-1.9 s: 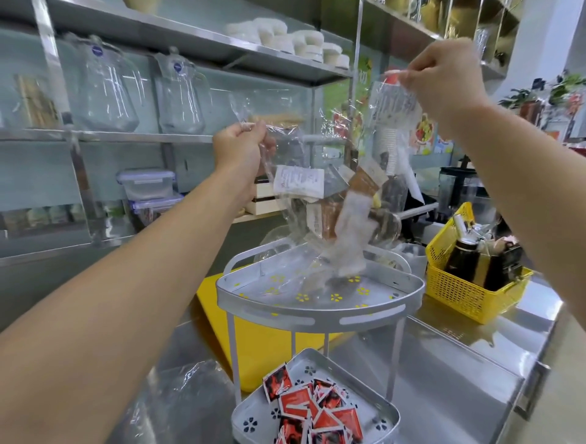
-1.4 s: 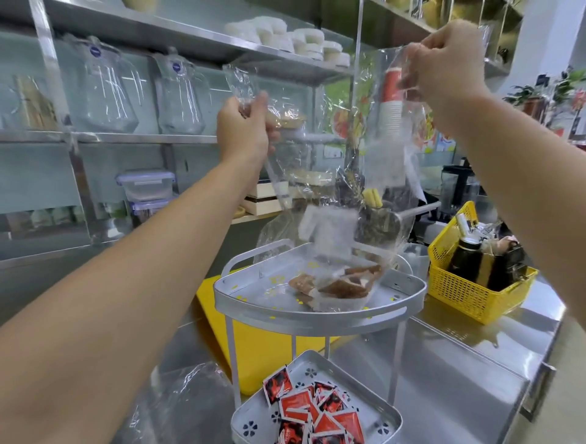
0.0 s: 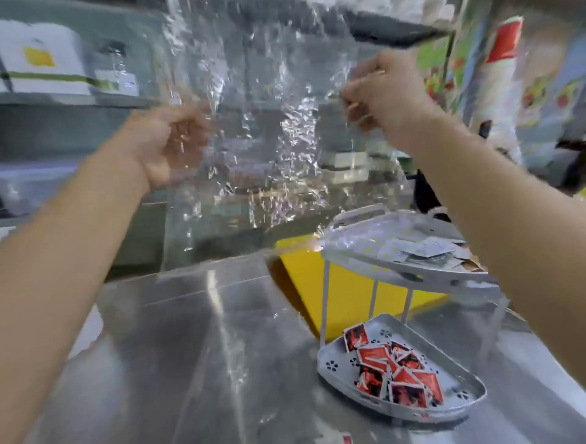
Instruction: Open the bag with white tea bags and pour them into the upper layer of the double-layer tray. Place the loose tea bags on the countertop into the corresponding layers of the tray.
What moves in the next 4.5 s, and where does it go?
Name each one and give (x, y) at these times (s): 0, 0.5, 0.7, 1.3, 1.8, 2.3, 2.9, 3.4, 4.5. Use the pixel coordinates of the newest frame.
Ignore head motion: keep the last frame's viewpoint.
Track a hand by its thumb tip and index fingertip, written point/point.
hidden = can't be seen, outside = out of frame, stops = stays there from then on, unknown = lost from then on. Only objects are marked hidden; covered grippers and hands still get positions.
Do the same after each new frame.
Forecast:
clear plastic bag: (270, 137) (173, 358) (198, 390) (232, 383) (226, 390) stops
small bunch of white and gray tea bags: hidden outside outside outside outside outside outside outside (353, 425)
pair of red tea bags: (341, 438) (341, 438) (341, 438) (341, 438) (341, 438) (341, 438) (341, 438) (341, 438) outside
left hand: (205, 100)/(203, 113) (143, 342)/(142, 335) (167, 362)/(157, 355) (215, 397)/(203, 379) (248, 394)/(244, 384) outside/(333, 422) outside/(302, 423) outside (331, 426)/(318, 407)
right hand: (346, 96)/(352, 83) (273, 292)/(267, 286) (297, 333)/(289, 327) (307, 374)/(315, 357) (327, 371)/(332, 374) (352, 441)/(358, 423) outside/(339, 431) outside (342, 420)/(347, 418)

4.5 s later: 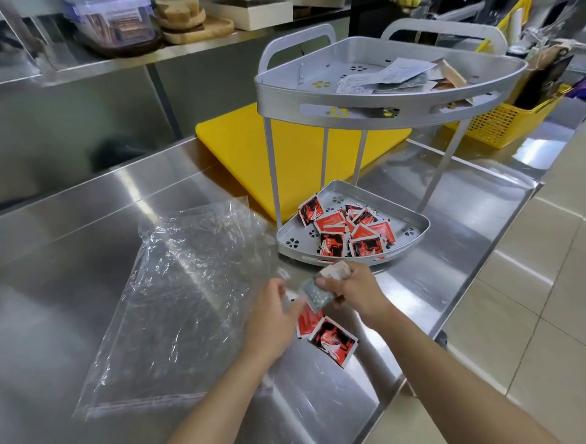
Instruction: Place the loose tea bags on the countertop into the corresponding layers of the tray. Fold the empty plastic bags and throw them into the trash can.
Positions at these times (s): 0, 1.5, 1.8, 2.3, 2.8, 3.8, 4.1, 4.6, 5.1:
clear plastic bag: (179, 307) (179, 307) (179, 307) (179, 307) (192, 315) (169, 344) (150, 355) (130, 440) (105, 425)
small bunch of white and gray tea bags: (325, 284) (466, 6) (397, 75) (394, 63) stops
pair of red tea bags: (325, 333) (333, 243) stops
left hand: (306, 292)/(290, 280) (326, 237)/(313, 231) (317, 243)/(304, 224) (200, 285)/(166, 260) (160, 338)/(113, 319) (125, 351)/(132, 344) (100, 384)/(106, 351) (28, 400)/(36, 406) (64, 370)/(53, 373)
right hand: (315, 284)/(320, 281) outside (403, 57)/(439, 34) (214, 183)/(221, 184) (250, 274)/(271, 262) (243, 301)/(240, 302) (247, 301)/(234, 293) (254, 292)/(246, 305) (260, 267)/(236, 287)

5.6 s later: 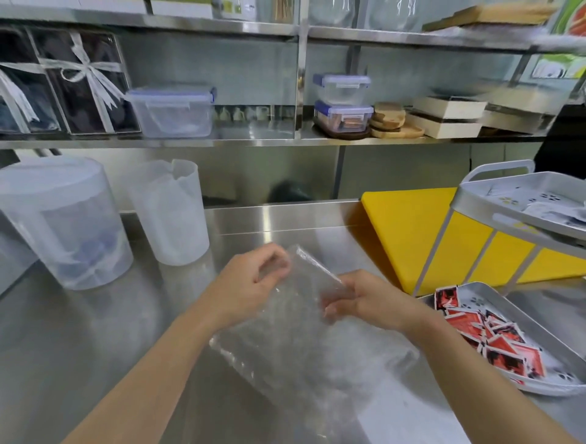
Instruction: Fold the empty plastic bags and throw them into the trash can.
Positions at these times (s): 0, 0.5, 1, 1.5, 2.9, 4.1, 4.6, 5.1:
clear plastic bag: (307, 339) (316, 308) (312, 312) (316, 352) (300, 324) (323, 419) outside outside
left hand: (292, 268)/(291, 269) (237, 257)/(291, 283) (283, 303)/(277, 300) (256, 327)/(265, 326) (295, 332)/(289, 319) (306, 361)/(306, 387) outside/(418, 400) outside
right hand: (323, 310)/(317, 307) (341, 280)/(344, 277) (351, 314)/(345, 294) (379, 332)/(374, 333) (320, 324)/(317, 313) (384, 396)/(365, 407) outside outside

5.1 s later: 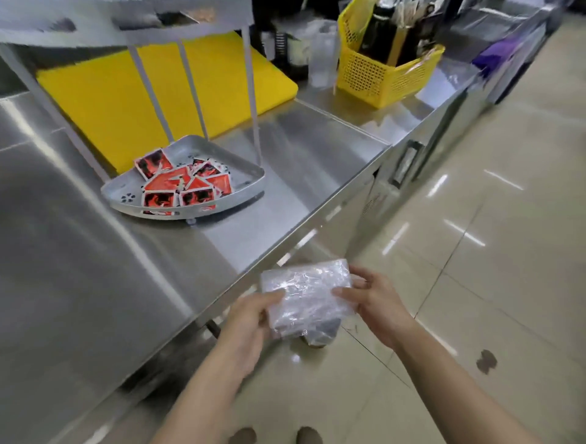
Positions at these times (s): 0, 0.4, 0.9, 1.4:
clear plastic bag: (307, 297) (334, 315) (318, 300) hidden
left hand: (286, 299)/(290, 294) (320, 319)/(307, 309) (310, 309)/(309, 311) (315, 314)/(315, 309)
right hand: (331, 296)/(335, 270) (350, 316)/(356, 309) (329, 301)/(327, 291) (321, 308)/(320, 305)

